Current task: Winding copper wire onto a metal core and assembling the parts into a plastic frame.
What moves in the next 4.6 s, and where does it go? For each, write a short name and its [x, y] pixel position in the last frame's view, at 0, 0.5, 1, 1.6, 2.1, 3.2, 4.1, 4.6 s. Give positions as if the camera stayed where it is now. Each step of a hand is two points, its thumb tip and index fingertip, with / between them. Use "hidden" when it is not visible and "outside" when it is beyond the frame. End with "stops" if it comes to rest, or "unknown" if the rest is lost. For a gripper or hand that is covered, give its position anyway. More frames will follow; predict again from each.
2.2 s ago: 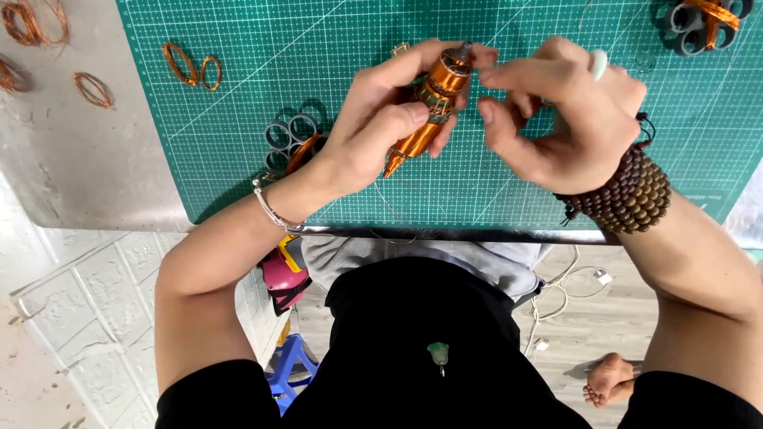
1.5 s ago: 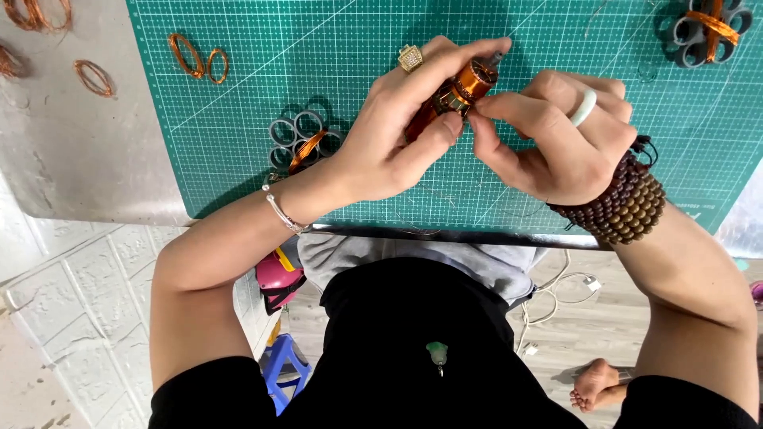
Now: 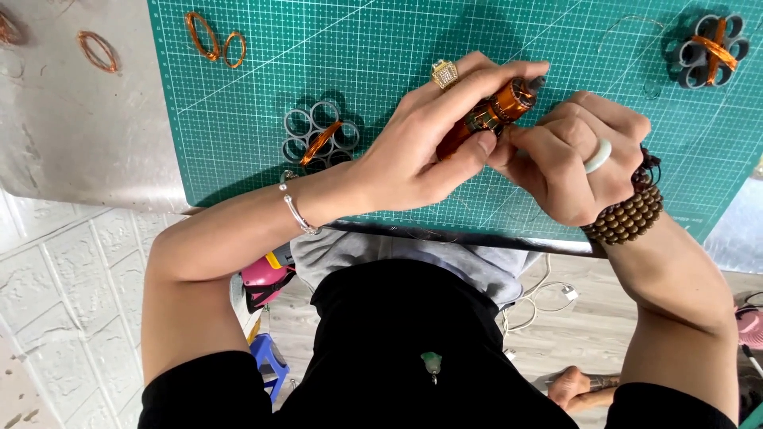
left hand: [501, 132]/[535, 67] [494, 127]/[537, 69] [484, 108]/[535, 66] [491, 113]/[540, 70] [495, 117]/[539, 77] [492, 119]/[528, 69] [493, 117]/[525, 65] [487, 112]/[526, 63]
right hand: [490, 143]/[521, 134] [488, 150]/[524, 141] [519, 117]/[534, 108] [504, 122]/[513, 113] [504, 129]/[520, 118] [493, 143]/[512, 127] [492, 154]/[496, 122] [495, 133]/[509, 126]

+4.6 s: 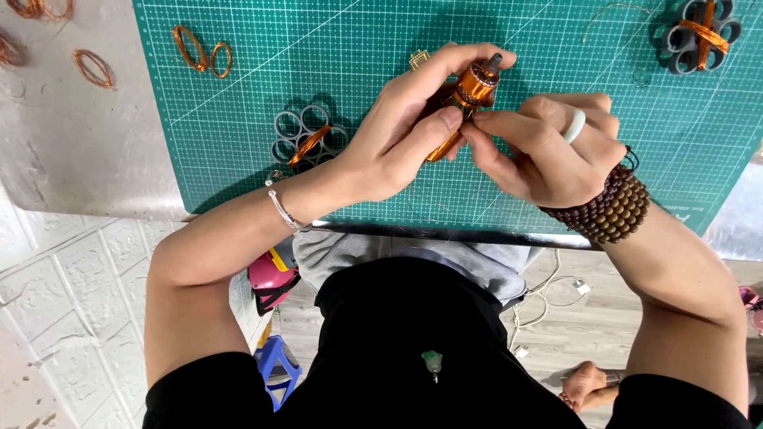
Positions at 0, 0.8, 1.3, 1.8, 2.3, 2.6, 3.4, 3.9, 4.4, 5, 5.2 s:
left hand: [462, 108]/[497, 57] [461, 110]/[497, 58] [464, 111]/[502, 59] [465, 109]/[502, 57] [468, 111]/[506, 63] [464, 113]/[503, 66] [463, 107]/[509, 62] [466, 108]/[508, 61] [453, 104]/[503, 64] [463, 108]/[515, 56] [470, 111]/[512, 46]
right hand: [472, 128]/[486, 120] [476, 121]/[491, 110] [474, 118]/[492, 113] [479, 112]/[494, 109] [479, 112]/[496, 107] [478, 113]/[495, 105] [473, 114]/[505, 95] [486, 110]/[509, 106] [486, 119]/[495, 105] [480, 112]/[490, 110] [482, 108]/[492, 109]

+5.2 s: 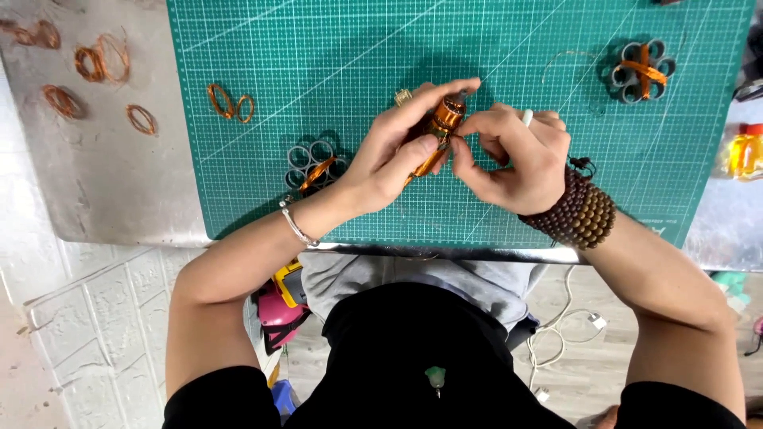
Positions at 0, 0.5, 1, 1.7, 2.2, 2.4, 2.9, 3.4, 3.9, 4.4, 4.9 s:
copper-wound metal core: [436, 136] [444, 126] [441, 123] [434, 124] [412, 120] [410, 117] [421, 110] [427, 114] [435, 125] [421, 126] [417, 123]
left hand: [442, 134]/[471, 84] [436, 131]/[461, 66] [439, 134]/[457, 65] [448, 140]/[465, 81] [423, 108]/[443, 56] [412, 98]/[436, 45] [421, 104]/[433, 44] [438, 121]/[450, 58] [451, 124]/[473, 63] [437, 138]/[463, 94] [434, 133]/[456, 89]
right hand: [455, 133]/[463, 133] [459, 130]/[469, 128] [463, 125]/[462, 124] [480, 99]/[490, 96] [475, 93]/[473, 89] [473, 90]/[470, 83] [456, 97]/[452, 88] [460, 104]/[459, 103] [469, 112]/[467, 115] [449, 136]/[458, 132] [448, 141]/[458, 132]

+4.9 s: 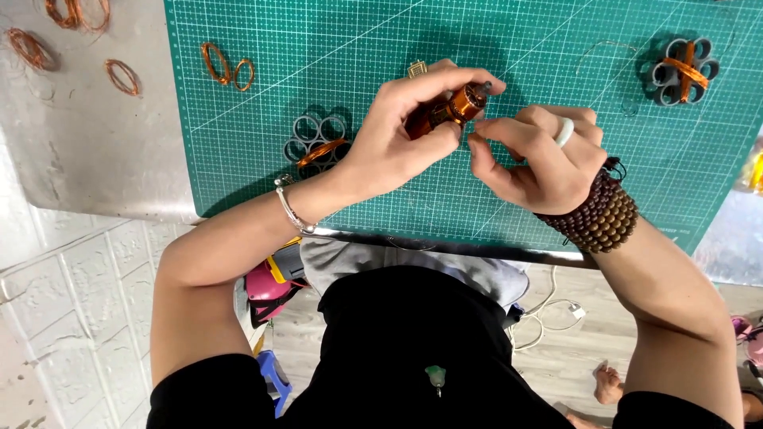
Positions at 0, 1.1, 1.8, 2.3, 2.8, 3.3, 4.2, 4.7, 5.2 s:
copper-wound metal core: [444, 113] [443, 104] [445, 107] [451, 114] [454, 110] [459, 110] [449, 115] [445, 109] [444, 108]
left hand: [461, 125]/[494, 79] [462, 113]/[491, 66] [465, 117]/[494, 71] [473, 125]/[504, 78] [461, 107]/[489, 45] [469, 110]/[490, 48] [474, 124]/[501, 77] [461, 117]/[491, 77] [462, 118]/[491, 75]
right hand: [475, 135]/[487, 125] [473, 131]/[474, 123] [472, 125]/[476, 127] [477, 128]/[483, 125] [479, 121]/[494, 115] [481, 116]/[496, 108] [479, 127]/[491, 127] [479, 127]/[485, 124] [478, 134]/[472, 121]

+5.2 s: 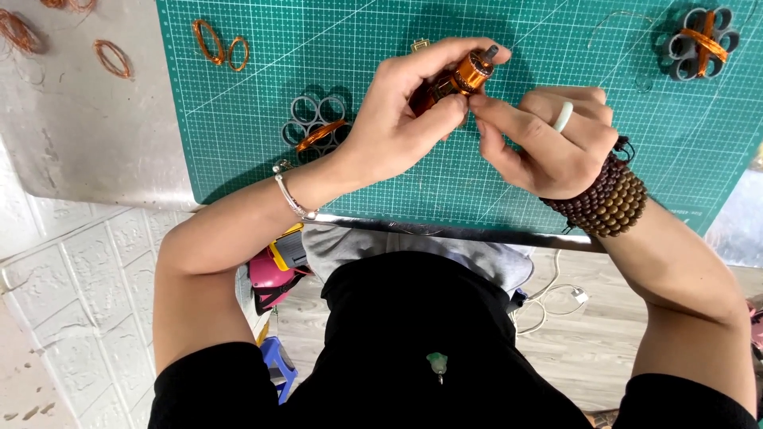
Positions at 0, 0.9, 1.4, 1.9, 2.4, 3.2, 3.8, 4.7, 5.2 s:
copper-wound metal core: [449, 86] [450, 87] [454, 91] [456, 95] [458, 100] [456, 93] [464, 102] stops
left hand: [468, 96]/[499, 48] [470, 95]/[497, 43] [470, 100]/[506, 44] [474, 109]/[514, 51] [476, 112]/[511, 64] [474, 105]/[508, 52] [480, 114]/[520, 67] [478, 116]/[517, 75] [481, 116]/[521, 76]
right hand: [485, 113]/[478, 100] [486, 110]/[476, 99] [496, 104]/[485, 102] [491, 106]/[496, 106] [482, 110]/[498, 109] [489, 104]/[499, 99] [482, 120]/[497, 111] [483, 120]/[499, 116] [483, 121]/[500, 120]

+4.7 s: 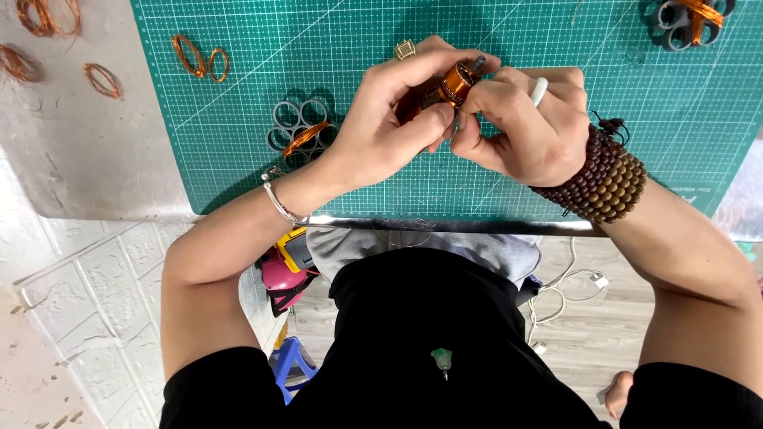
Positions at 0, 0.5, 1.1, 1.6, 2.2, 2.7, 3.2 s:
copper-wound metal core: [436, 95] [437, 97] [425, 103] [370, 53] [274, 10] [348, 25] [304, 32]
thin loose wire strand: outside outside outside outside [497, 72] [512, 60] [491, 84]
left hand: [453, 107]/[488, 62] [455, 107]/[493, 62] [445, 85]/[482, 41] [394, 27]/outside outside outside [467, 133]/[478, 86]
right hand: [460, 111]/[477, 105] [461, 111]/[480, 109] [452, 111]/[459, 98] [454, 220]/[419, 173] [533, 87]/[522, 92] [563, 50]/[548, 42] [531, 116]/[509, 88]

